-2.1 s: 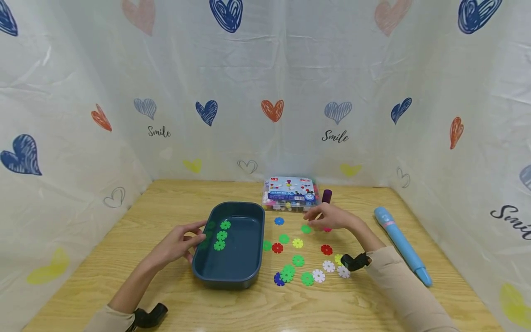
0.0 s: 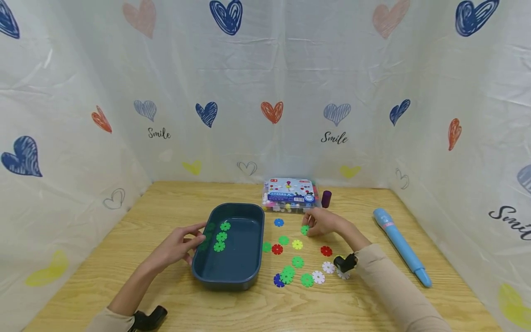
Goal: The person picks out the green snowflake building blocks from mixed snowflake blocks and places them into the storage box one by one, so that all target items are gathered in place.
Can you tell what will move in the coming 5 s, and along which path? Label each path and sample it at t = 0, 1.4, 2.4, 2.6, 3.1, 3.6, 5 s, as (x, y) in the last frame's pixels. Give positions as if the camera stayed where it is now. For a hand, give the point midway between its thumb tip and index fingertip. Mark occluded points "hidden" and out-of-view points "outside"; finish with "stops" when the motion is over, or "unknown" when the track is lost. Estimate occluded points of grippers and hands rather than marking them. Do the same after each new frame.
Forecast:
green snowflake block: (305, 230) (301, 223) (279, 217) (271, 217) (251, 220) (237, 226) (217, 252)
right hand: (305, 232) (299, 220) (277, 215) (269, 214) (247, 217) (233, 223) (215, 248)

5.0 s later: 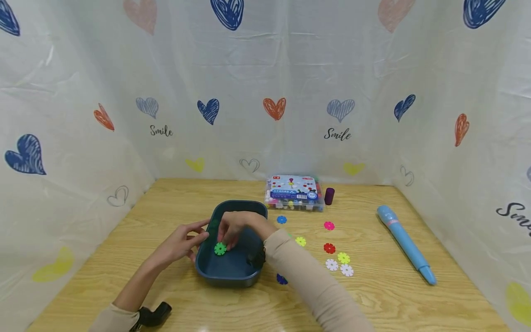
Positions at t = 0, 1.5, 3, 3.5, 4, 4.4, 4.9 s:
green snowflake block: (292, 269) (292, 269) (292, 269) (291, 269) (289, 266) (292, 264) (293, 253)
right hand: (218, 245) (267, 222) (288, 277) (288, 275) (291, 271) (293, 262) (290, 250)

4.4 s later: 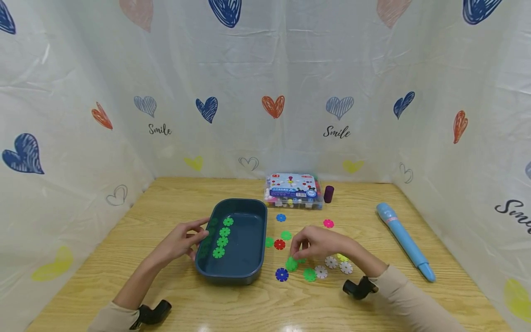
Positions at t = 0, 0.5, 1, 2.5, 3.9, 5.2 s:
green snowflake block: (291, 262) (291, 251) (288, 242) (256, 227) (223, 243) (216, 261)
right hand: (292, 261) (289, 248) (285, 239) (252, 224) (219, 238) (211, 255)

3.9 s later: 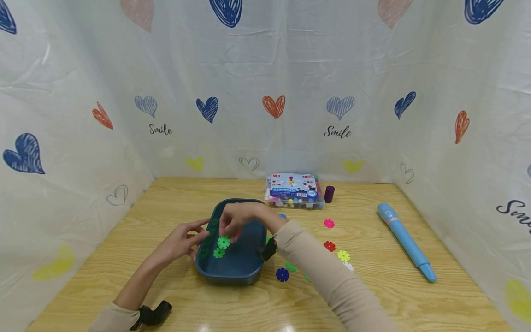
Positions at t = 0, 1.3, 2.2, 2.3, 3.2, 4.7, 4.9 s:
green snowflake block: (223, 243) (216, 261) (217, 267) stops
right hand: (219, 238) (211, 255) (221, 242) (227, 237) (292, 233) (299, 260) (300, 260)

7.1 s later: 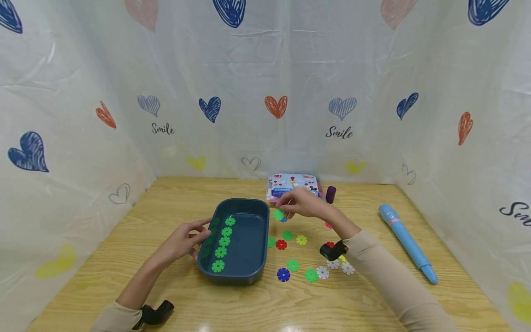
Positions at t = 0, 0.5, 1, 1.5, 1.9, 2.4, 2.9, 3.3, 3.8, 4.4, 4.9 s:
green snowflake block: (279, 215) (264, 212) (254, 212) (248, 215) (246, 215) (245, 215) (244, 216) (246, 217) (250, 220) stops
right hand: (276, 212) (260, 209) (250, 208) (246, 211) (244, 212) (243, 211) (242, 212) (245, 212) (253, 203) (280, 219) (291, 234)

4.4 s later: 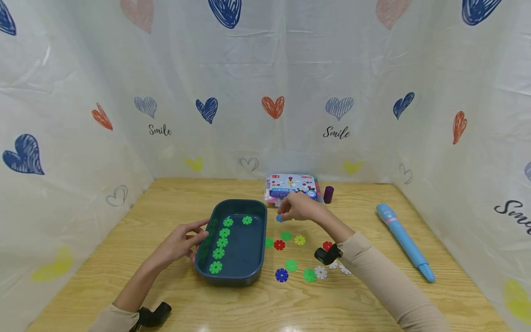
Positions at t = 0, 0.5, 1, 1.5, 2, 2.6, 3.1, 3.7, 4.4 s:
green snowflake block: (286, 236) (286, 236) (286, 236) (285, 236) (284, 234) (285, 234) (284, 232) (283, 224) (274, 210)
right hand: (278, 220) (289, 235) (285, 238) (285, 237) (283, 237) (285, 237) (285, 232) (282, 221) (273, 207)

